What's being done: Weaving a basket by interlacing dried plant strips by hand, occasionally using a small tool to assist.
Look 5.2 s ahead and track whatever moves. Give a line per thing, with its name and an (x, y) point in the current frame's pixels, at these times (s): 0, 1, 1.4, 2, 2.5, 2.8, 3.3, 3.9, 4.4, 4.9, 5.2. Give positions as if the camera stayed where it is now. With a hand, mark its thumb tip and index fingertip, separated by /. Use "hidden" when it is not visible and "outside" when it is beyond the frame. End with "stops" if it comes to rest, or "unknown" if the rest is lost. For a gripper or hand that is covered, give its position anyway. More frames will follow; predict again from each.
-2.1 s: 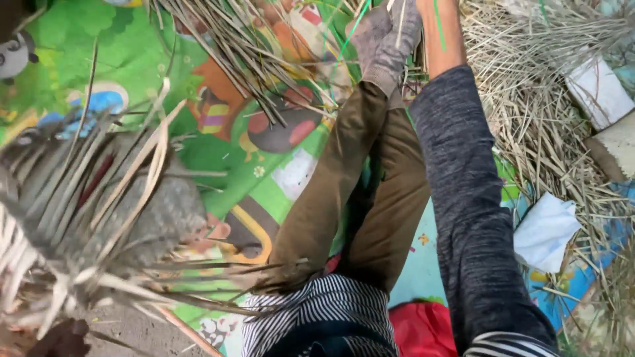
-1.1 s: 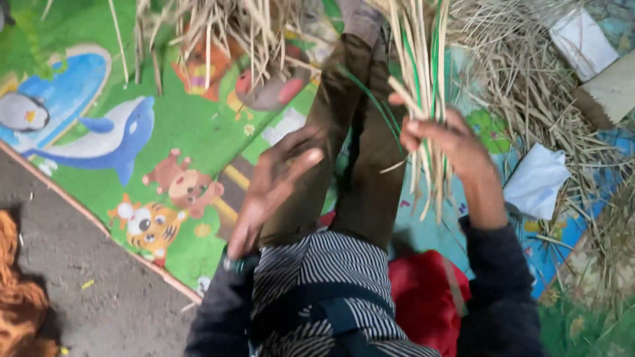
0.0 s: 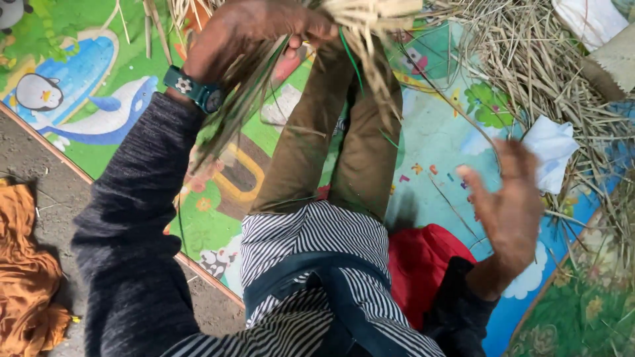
interlaced bundle of tan and green strips: (357, 15) (345, 73) (342, 98) (337, 130) (343, 143) (317, 147) (337, 151) (318, 139) (307, 141) (295, 136) (294, 140)
left hand: (320, 35)/(320, 39) (327, 111)/(330, 93) (340, 141)/(323, 127) (292, 143)/(297, 130) (284, 146)/(292, 129) (281, 152)/(287, 131) (249, 137)/(253, 123) (226, 159)/(192, 128) (291, 162)/(280, 153) (289, 166)/(284, 158) (284, 167)/(274, 154)
right hand: (457, 172)/(491, 142) (299, 157)/(300, 131) (408, 110)/(382, 93) (594, 132)/(606, 138) (414, 155)/(405, 94) (314, 158)/(327, 99) (343, 178)/(350, 149) (356, 166)/(347, 122) (326, 192)/(341, 139) (291, 165)/(287, 151) (296, 168)/(294, 158)

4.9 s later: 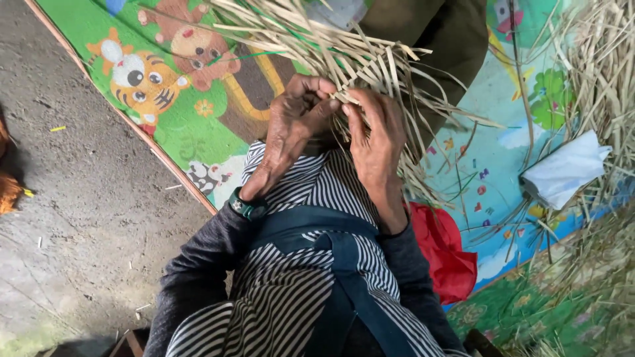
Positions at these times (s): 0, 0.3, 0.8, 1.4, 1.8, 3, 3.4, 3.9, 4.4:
left hand: (336, 105)/(332, 91) (329, 105)/(322, 81) (324, 107)/(330, 84) (326, 112)/(330, 93) (323, 111)/(334, 81) (317, 77)/(351, 73) (326, 84)/(347, 85) (327, 86)/(353, 79) (325, 88)/(352, 81)
right hand: (342, 108)/(347, 88) (344, 111)/(349, 99) (343, 113)/(346, 99) (334, 122)/(346, 93) (334, 120)/(344, 88) (335, 128)/(347, 96) stops

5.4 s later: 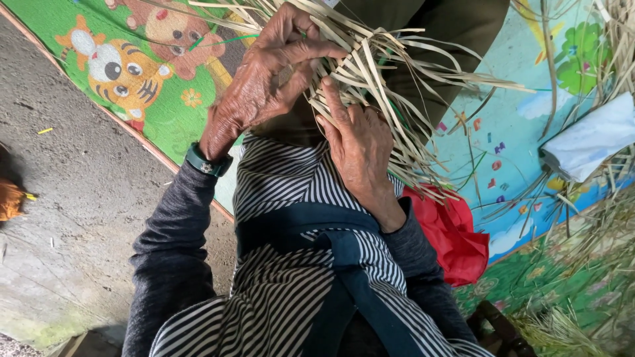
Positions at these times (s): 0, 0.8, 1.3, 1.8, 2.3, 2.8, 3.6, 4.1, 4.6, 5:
interlaced bundle of tan and green strips: (355, 55) (355, 54) (355, 51) (359, 53) (355, 58) (351, 58) (351, 57) (372, 64) stops
left hand: (311, 68)/(340, 54) (340, 76)/(341, 60) (340, 77)/(341, 65) (334, 79)/(333, 61) (333, 85)/(331, 67) (321, 81)/(320, 66) (300, 87)/(301, 64) (328, 83)/(328, 53) (334, 86)/(329, 80) (333, 85)/(327, 80)
right hand: (319, 116)/(327, 82) (340, 117)/(362, 82) (340, 99)/(354, 61) (329, 99)/(347, 61) (368, 96)/(391, 42) (463, 29)/(432, 36) (394, 131)/(396, 87) (411, 118)/(398, 79) (402, 121)/(436, 77) (335, 115)/(341, 108)

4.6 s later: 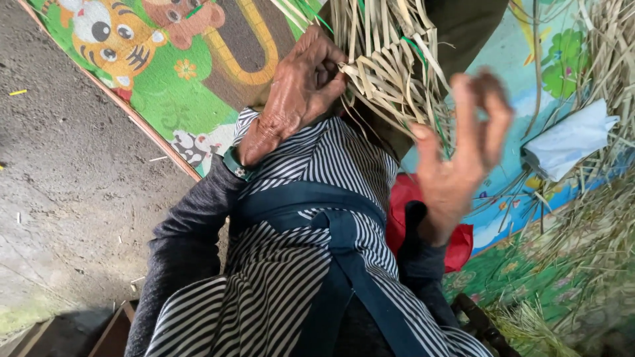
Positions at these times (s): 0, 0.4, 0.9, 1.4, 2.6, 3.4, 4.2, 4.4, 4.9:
interlaced bundle of tan and green strips: (387, 55) (384, 58) (390, 61) (390, 59) (394, 59) (396, 61) (399, 63) (401, 64) (394, 63)
left hand: (344, 76)/(340, 69) (344, 75)/(338, 70) (342, 80)/(357, 52) (343, 80)/(358, 64) (345, 80)/(359, 65) stops
right hand: (411, 117)/(451, 76) (343, 106)/(350, 99) (344, 114)/(349, 108) (384, 103)/(386, 79) (337, 112)/(373, 76) (335, 112)/(375, 69) (344, 109)/(386, 66) (344, 109)/(387, 64) (357, 114)/(400, 67)

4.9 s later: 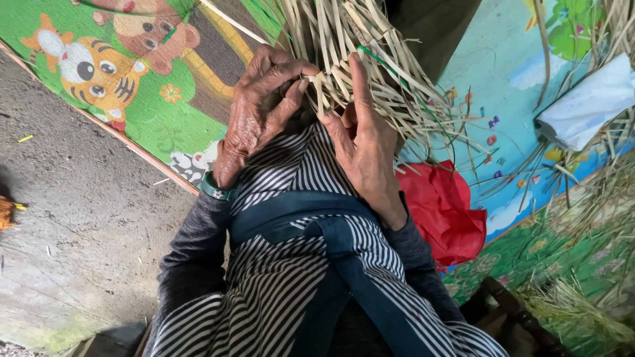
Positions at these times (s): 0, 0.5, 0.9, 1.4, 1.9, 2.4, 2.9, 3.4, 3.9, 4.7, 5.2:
interlaced bundle of tan and green strips: (349, 58) (354, 55) (357, 56) (348, 63) (347, 62) (348, 62) (347, 63) (349, 64) (347, 63) (335, 68) (313, 71)
left hand: (306, 87)/(314, 71) (309, 85)/(317, 70) (310, 89)/(316, 74) (303, 96)/(310, 83) (301, 91)/(309, 78) (303, 92)/(310, 79) (303, 95)/(310, 81) (303, 93)/(310, 80) (305, 95)/(311, 81) (292, 102)/(296, 88) (280, 108)/(282, 93)
right hand: (325, 114)/(356, 61) (320, 112)/(358, 57) (324, 115)/(357, 61) (320, 121)/(347, 70) (355, 105)/(375, 60) (351, 96)/(370, 54) (352, 99)/(364, 60) (378, 104)/(388, 63) (378, 81)/(382, 62) (344, 97)/(356, 56) (320, 104)/(324, 65)

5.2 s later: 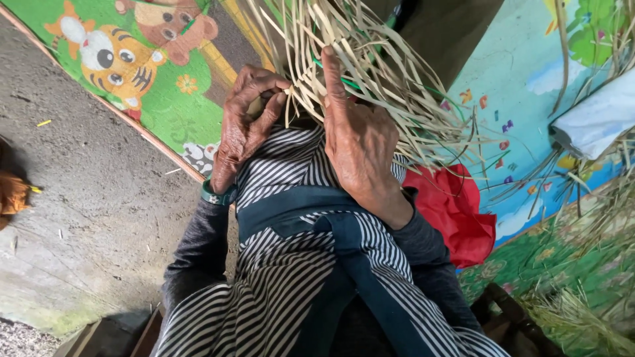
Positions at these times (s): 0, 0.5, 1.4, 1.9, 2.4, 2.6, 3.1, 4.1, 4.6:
interlaced bundle of tan and green strips: (322, 61) (324, 52) (320, 54) (313, 77) (340, 51) (338, 47) (325, 37) (364, 10) (348, 3)
left hand: (287, 98)/(290, 84) (292, 52)/(293, 31) (312, 19)/(316, 26) (336, 45)/(329, 33) (321, 12)/(321, 11) (314, 6)/(313, 15) (301, 11)/(297, 13) (326, 17)/(313, 1) (331, 26)/(326, 9)
right hand: (328, 95)/(334, 55) (328, 85)/(326, 42) (349, 60)/(349, 44) (307, 38)/(315, 35) outside outside (320, 76)/(299, 60) (431, 143)/(438, 116) (373, 48)/(352, 11)

